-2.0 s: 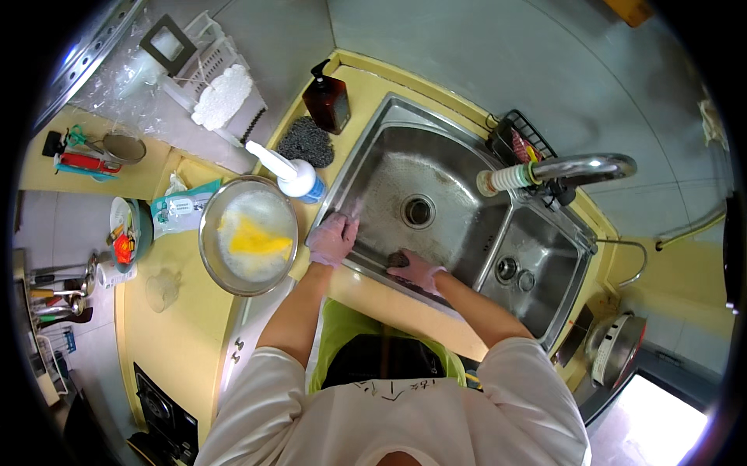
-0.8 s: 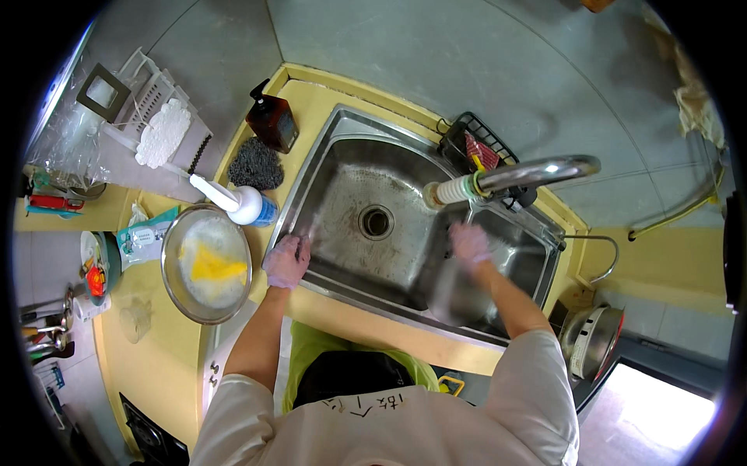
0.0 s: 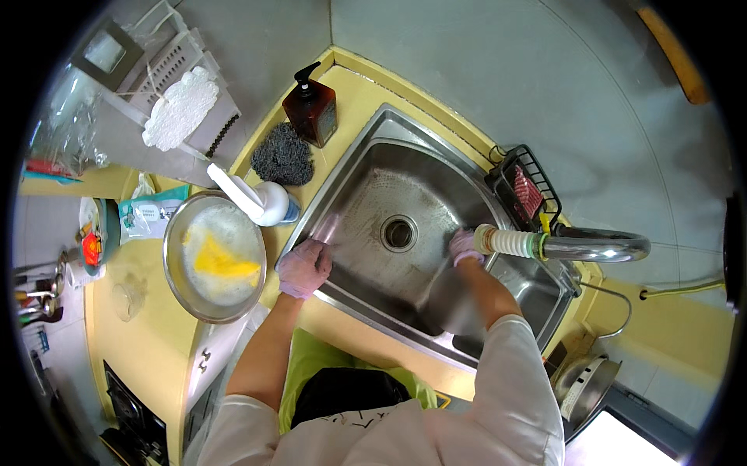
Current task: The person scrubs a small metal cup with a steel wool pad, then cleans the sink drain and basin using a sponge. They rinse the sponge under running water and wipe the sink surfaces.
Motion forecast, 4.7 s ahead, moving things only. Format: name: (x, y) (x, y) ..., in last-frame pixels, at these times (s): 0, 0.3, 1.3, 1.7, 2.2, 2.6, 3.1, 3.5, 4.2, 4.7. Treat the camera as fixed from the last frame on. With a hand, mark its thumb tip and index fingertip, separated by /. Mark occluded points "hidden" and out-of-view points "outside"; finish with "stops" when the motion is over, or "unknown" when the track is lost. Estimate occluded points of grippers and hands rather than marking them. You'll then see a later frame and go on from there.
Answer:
small steel wool pad: (458, 239) (444, 251) (450, 284) (452, 300) (421, 336) (489, 228) (479, 205) (468, 184) (486, 218) (394, 122)
right hand: (449, 252)/(456, 249) (445, 269)/(445, 264) (461, 277)/(466, 272) (452, 309)/(455, 305) (431, 347)/(423, 331) (478, 240)/(480, 229) (473, 233)/(480, 225) (463, 191)/(462, 180) (480, 207)/(479, 198) (398, 135)/(395, 115)

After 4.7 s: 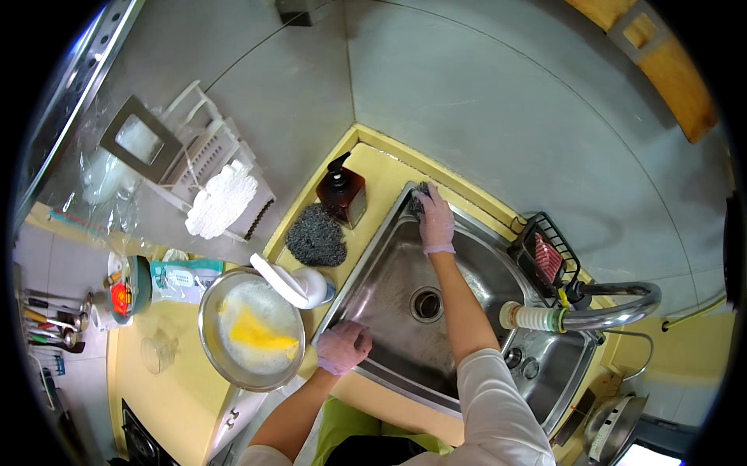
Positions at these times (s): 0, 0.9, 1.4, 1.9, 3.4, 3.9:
small steel wool pad: (419, 199) (379, 256) (343, 321) (354, 342) (434, 387) (458, 405)
steel bowl of soapy water with yellow sponge: (251, 330) (251, 330) (240, 331) (222, 317) stops
left hand: (365, 335)/(360, 334) (373, 354)/(369, 355) (288, 353)/(310, 347) (248, 357)/(273, 358) (370, 345)/(366, 333) (368, 350)/(358, 342)
right hand: (423, 212)/(419, 193) (388, 273)/(370, 249) (357, 326)/(336, 308) (361, 360)/(342, 344) (435, 399)/(433, 379) (455, 412)/(457, 397)

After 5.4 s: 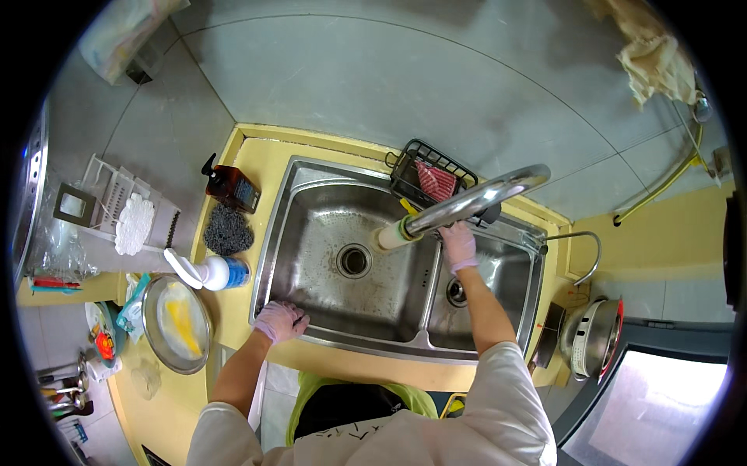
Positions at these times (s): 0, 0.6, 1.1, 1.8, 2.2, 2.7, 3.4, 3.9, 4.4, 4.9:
small steel wool pad: (448, 228) (440, 237) (492, 243) (471, 245) (456, 219) (461, 224) (444, 252) hidden hidden hidden
left hand: (306, 321)/(299, 314) (302, 323)/(293, 317) (302, 321)/(294, 316) (300, 320)/(293, 316) (299, 319)/(290, 315) (299, 320)/(291, 317) (300, 319)/(294, 314) (324, 264)/(317, 241) (389, 175)/(391, 159) (396, 165)/(390, 156)
right hand: (440, 242)/(441, 237) (440, 238)/(438, 232) (480, 249)/(491, 232) (461, 247)/(479, 236) (443, 219)/(460, 223) (462, 214)/(475, 219) (429, 250)/(445, 243) (499, 226)/(482, 227) (491, 194)/(480, 201) (488, 204)/(481, 209)

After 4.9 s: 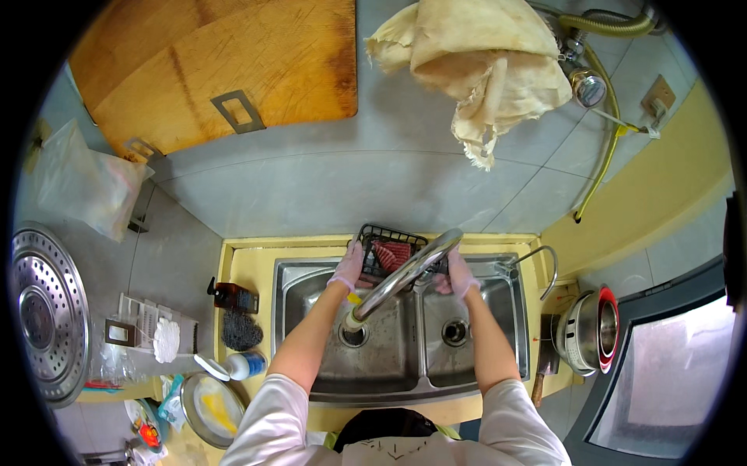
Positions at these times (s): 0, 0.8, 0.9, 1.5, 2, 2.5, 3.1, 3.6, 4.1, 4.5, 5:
round black knob: (442, 266) (449, 264) (447, 265) (453, 268) (453, 267) (450, 265) (449, 263) (452, 266) (469, 268) (471, 306) (459, 283)
left hand: (364, 245)/(359, 237) (372, 270)/(362, 244) (370, 275)/(358, 244) (364, 258)/(361, 241) (368, 249)/(364, 237) (365, 243)/(360, 236) (362, 250)/(358, 236) (365, 247)/(361, 239) (354, 242)/(348, 230) stops
right hand: (450, 254)/(447, 259) (466, 254)/(454, 253) (459, 251)/(453, 250) (464, 255)/(454, 253) (459, 254)/(452, 260) (464, 256)/(451, 253) (455, 266)/(454, 252) (471, 252)/(458, 251) (469, 273)/(470, 256) (477, 284)/(466, 283) (445, 261)/(443, 269)

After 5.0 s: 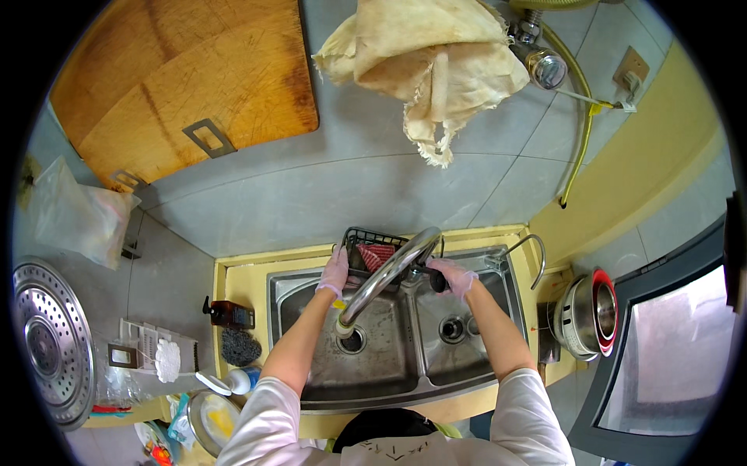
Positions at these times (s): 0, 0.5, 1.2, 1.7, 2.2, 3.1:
small steel wool pad: hidden hidden hidden (352, 340) (376, 319) (437, 263)
black wire caddy with red striped cloth: (372, 255) (359, 260) (334, 343) (325, 349) (335, 352) (329, 352)
round black knob: (438, 281) (455, 272) (385, 355) (366, 352) (384, 343) (384, 343)
left hand: (344, 252)/(339, 239) (338, 260)/(332, 246) (320, 359)/(303, 345) (323, 368)/(305, 368) (324, 377)/(309, 379) (342, 359)/(341, 358)
right hand: (427, 260)/(427, 268) (451, 255)/(444, 259) (402, 333)/(395, 334) (376, 360)/(383, 349) (363, 344)/(366, 338) (426, 270)/(430, 248)

